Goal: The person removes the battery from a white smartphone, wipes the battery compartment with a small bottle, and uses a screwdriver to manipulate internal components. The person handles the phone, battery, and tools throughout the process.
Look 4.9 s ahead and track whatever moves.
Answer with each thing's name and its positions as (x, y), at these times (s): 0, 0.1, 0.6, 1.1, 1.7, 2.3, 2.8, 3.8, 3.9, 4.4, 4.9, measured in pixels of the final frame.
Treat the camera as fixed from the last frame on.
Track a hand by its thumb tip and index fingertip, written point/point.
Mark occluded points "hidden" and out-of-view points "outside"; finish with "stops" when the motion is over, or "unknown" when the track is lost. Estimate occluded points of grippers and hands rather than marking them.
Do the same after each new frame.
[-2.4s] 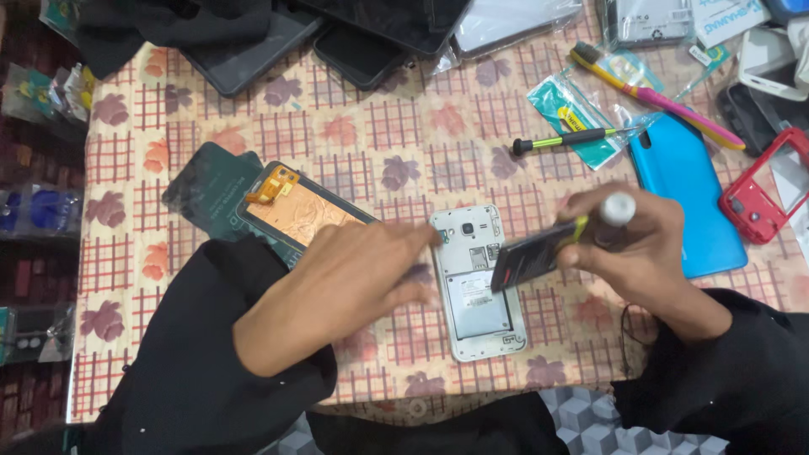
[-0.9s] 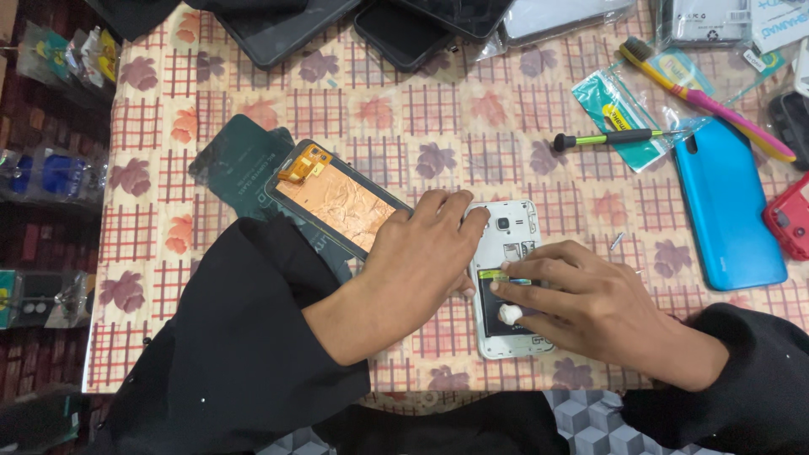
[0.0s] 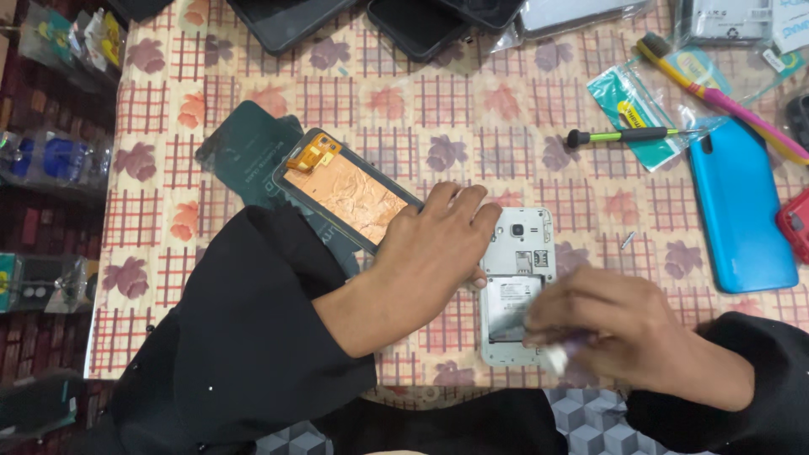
black phone battery: (518, 335) (516, 330) (546, 275) (581, 249) (526, 308) (520, 319) (524, 317) (515, 317) stops
purple screwdriver with white cap: (568, 351) (584, 354) (608, 283) (653, 219) (575, 283) (566, 294) (552, 281) (565, 271) (564, 270) (562, 279) (541, 267)
left hand: (473, 284)/(481, 218) (475, 284)/(481, 216) (475, 283)/(485, 210) (562, 283)/(561, 249) (495, 298)/(507, 234) (501, 295)/(507, 242) (497, 300)/(507, 239) (500, 366)/(526, 263) (486, 389)/(524, 262) (493, 377)/(514, 242) (488, 373)/(496, 275)
right hand: (542, 332)/(531, 318) (547, 344)/(541, 320) (573, 285)/(551, 251) (595, 259)/(620, 226) (549, 325)/(538, 282) (547, 329)/(528, 285) (527, 317)/(541, 278) (546, 314)/(537, 281) (540, 312)/(536, 279) (551, 297)/(536, 266) (537, 291)/(520, 258)

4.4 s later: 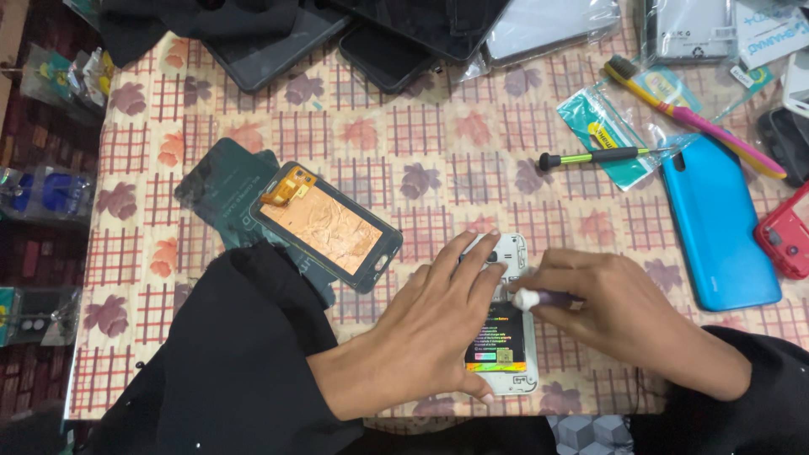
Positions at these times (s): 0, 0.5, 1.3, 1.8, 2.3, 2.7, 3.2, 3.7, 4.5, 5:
white smartphone body: (498, 315) (497, 315) (493, 318) (493, 318) (490, 322) (490, 326) (501, 331) (552, 266) (532, 274) (525, 290)
black phone battery: (497, 337) (499, 342) (492, 348) (492, 348) (492, 348) (492, 348) (498, 364) (554, 302) (536, 310) (528, 324)
copper-backed phone display panel: (326, 226) (326, 226) (326, 226) (349, 228) (357, 223) (372, 230) (375, 227) (429, 267) (476, 292) (478, 302)
purple screwdriver with white cap: (546, 300) (524, 288) (583, 250) (530, 233) (523, 244) (502, 256) (548, 250) (623, 213) (594, 218) (577, 225)
left hand: (481, 403)/(495, 265) (476, 399)/(480, 298) (423, 325)/(460, 196) (367, 241)/(392, 209) (354, 260)/(353, 192) (380, 271)/(383, 188) (387, 263)/(390, 179) (427, 298)/(464, 208) (448, 237)/(466, 221) (466, 259)/(477, 239)
right hand: (537, 317)/(520, 287) (521, 313)/(503, 280) (575, 276)/(592, 215) (517, 312)/(510, 213) (515, 342)/(505, 225) (517, 363)/(500, 234) (529, 346)/(509, 246) (576, 219)/(584, 180) (561, 224)/(558, 192) (555, 241)/(542, 222)

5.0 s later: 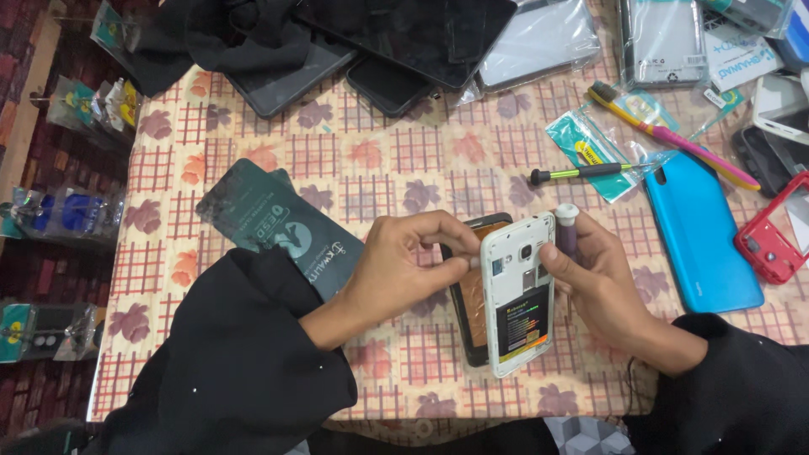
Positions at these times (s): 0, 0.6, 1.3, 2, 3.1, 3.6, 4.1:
copper-backed phone display panel: (473, 293) (473, 302) (475, 315) (479, 315) (475, 318) stops
left hand: (464, 263)/(473, 244) (470, 257)/(453, 186) (480, 275)/(476, 244) (480, 269)/(477, 219) (474, 260)/(479, 244) (464, 256)/(474, 253) (479, 255)/(479, 217)
right hand: (547, 248)/(534, 232) (549, 239)/(534, 225) (546, 250)/(532, 230) (540, 250)/(531, 232) (534, 247)/(532, 230) (539, 245)/(538, 225) (530, 251)/(531, 230)

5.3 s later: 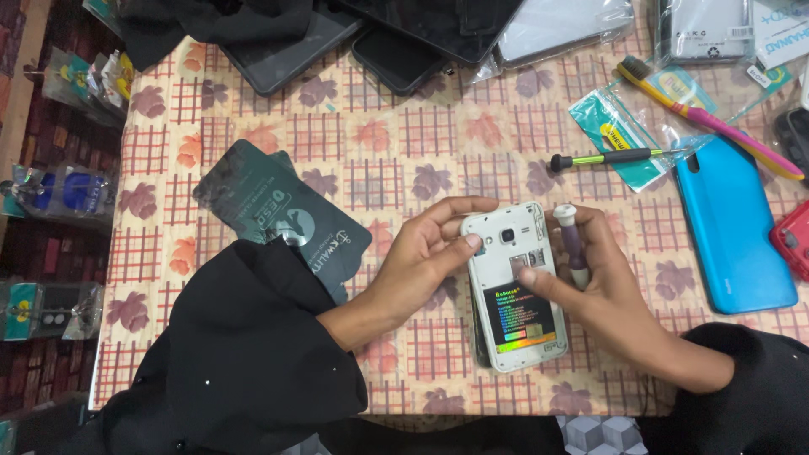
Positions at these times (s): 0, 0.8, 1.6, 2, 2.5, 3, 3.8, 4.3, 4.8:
white smartphone body: (514, 286) (494, 255) (498, 258) (502, 265) (523, 272) stops
black phone battery: (520, 313) (500, 278) (503, 283) (506, 294) (529, 301) (539, 296) (537, 302) (532, 304) (540, 303)
purple screwdriver with white cap: (571, 240) (506, 334) (525, 361) (575, 273) (571, 249) (581, 245) (581, 256) (580, 258) (585, 250)
left hand: (476, 238)/(494, 207) (462, 211)/(476, 171) (467, 216)/(484, 179) (466, 228)/(487, 188) (476, 236)/(493, 199) (479, 263)/(488, 230) (473, 254)/(484, 240) (471, 251)/(487, 222) (477, 249)/(497, 223)
right hand: (530, 274)/(548, 226) (493, 345)/(488, 304) (491, 347)/(488, 309) (535, 271)/(553, 212) (544, 256)/(533, 201) (554, 251)/(544, 248) (551, 261)/(548, 258) (548, 261)/(549, 262) (554, 258)/(551, 260)

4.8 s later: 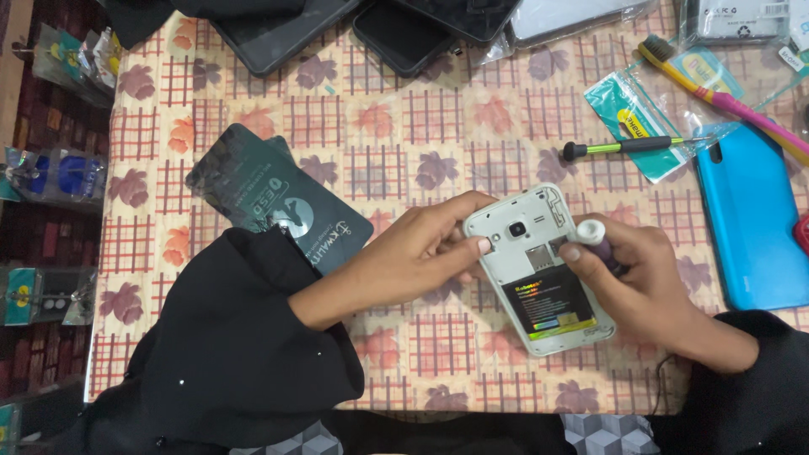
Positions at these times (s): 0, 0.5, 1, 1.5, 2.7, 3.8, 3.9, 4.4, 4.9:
white smartphone body: (538, 269) (536, 268) (531, 283) (532, 280) (532, 274) (525, 255) (520, 249) (522, 253) (521, 259)
black phone battery: (550, 302) (547, 301) (544, 315) (539, 313) (539, 308) (536, 287) (531, 281) (520, 285) (513, 292)
purple screwdriver with white cap: (600, 246) (599, 248) (594, 261) (592, 262) (601, 258) (591, 241) (579, 248) (579, 261) (580, 252)
left hand: (484, 245)/(507, 217) (483, 256)/(506, 226) (472, 259)/(494, 247) (471, 254)/(495, 223) (482, 251)/(490, 228) (493, 242)/(495, 204) (491, 240)/(490, 203) (518, 296)/(501, 268) (511, 297)/(502, 264)
right hand: (567, 254)/(563, 255) (567, 255)/(562, 253) (564, 270)/(553, 257) (559, 270)/(550, 253) (566, 267)/(558, 252) (561, 265)/(550, 220) (551, 285)/(545, 229) (538, 287)/(539, 249) (550, 265)/(546, 229)

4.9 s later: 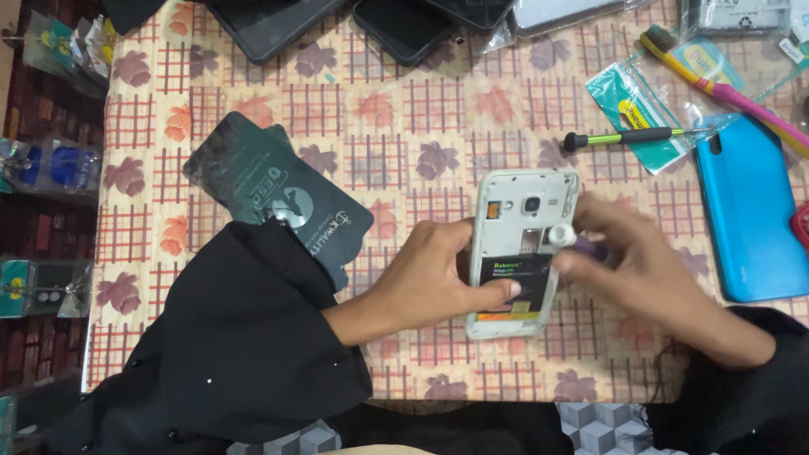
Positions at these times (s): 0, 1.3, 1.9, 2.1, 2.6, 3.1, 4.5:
white smartphone body: (521, 253) (517, 235) (511, 229) (519, 233) (523, 237) (515, 244) (504, 243)
black phone battery: (513, 286) (512, 271) (515, 263) (517, 269) (515, 274) (545, 392) (517, 409)
purple screwdriver with white cap: (580, 245) (595, 228) (559, 250) (560, 255) (562, 262) (629, 313) (505, 406)
left hand: (511, 291)/(502, 257) (508, 278)/(498, 258) (494, 229)/(478, 264) (496, 235)/(479, 271) (503, 241)/(486, 271) (501, 239)/(486, 267) (495, 244)/(477, 264)
right hand: (550, 258)/(545, 221) (546, 272)/(546, 222) (534, 307)/(533, 226) (533, 304)/(548, 229) (529, 305)/(549, 238) (551, 285)/(571, 263) (517, 431)/(522, 391)

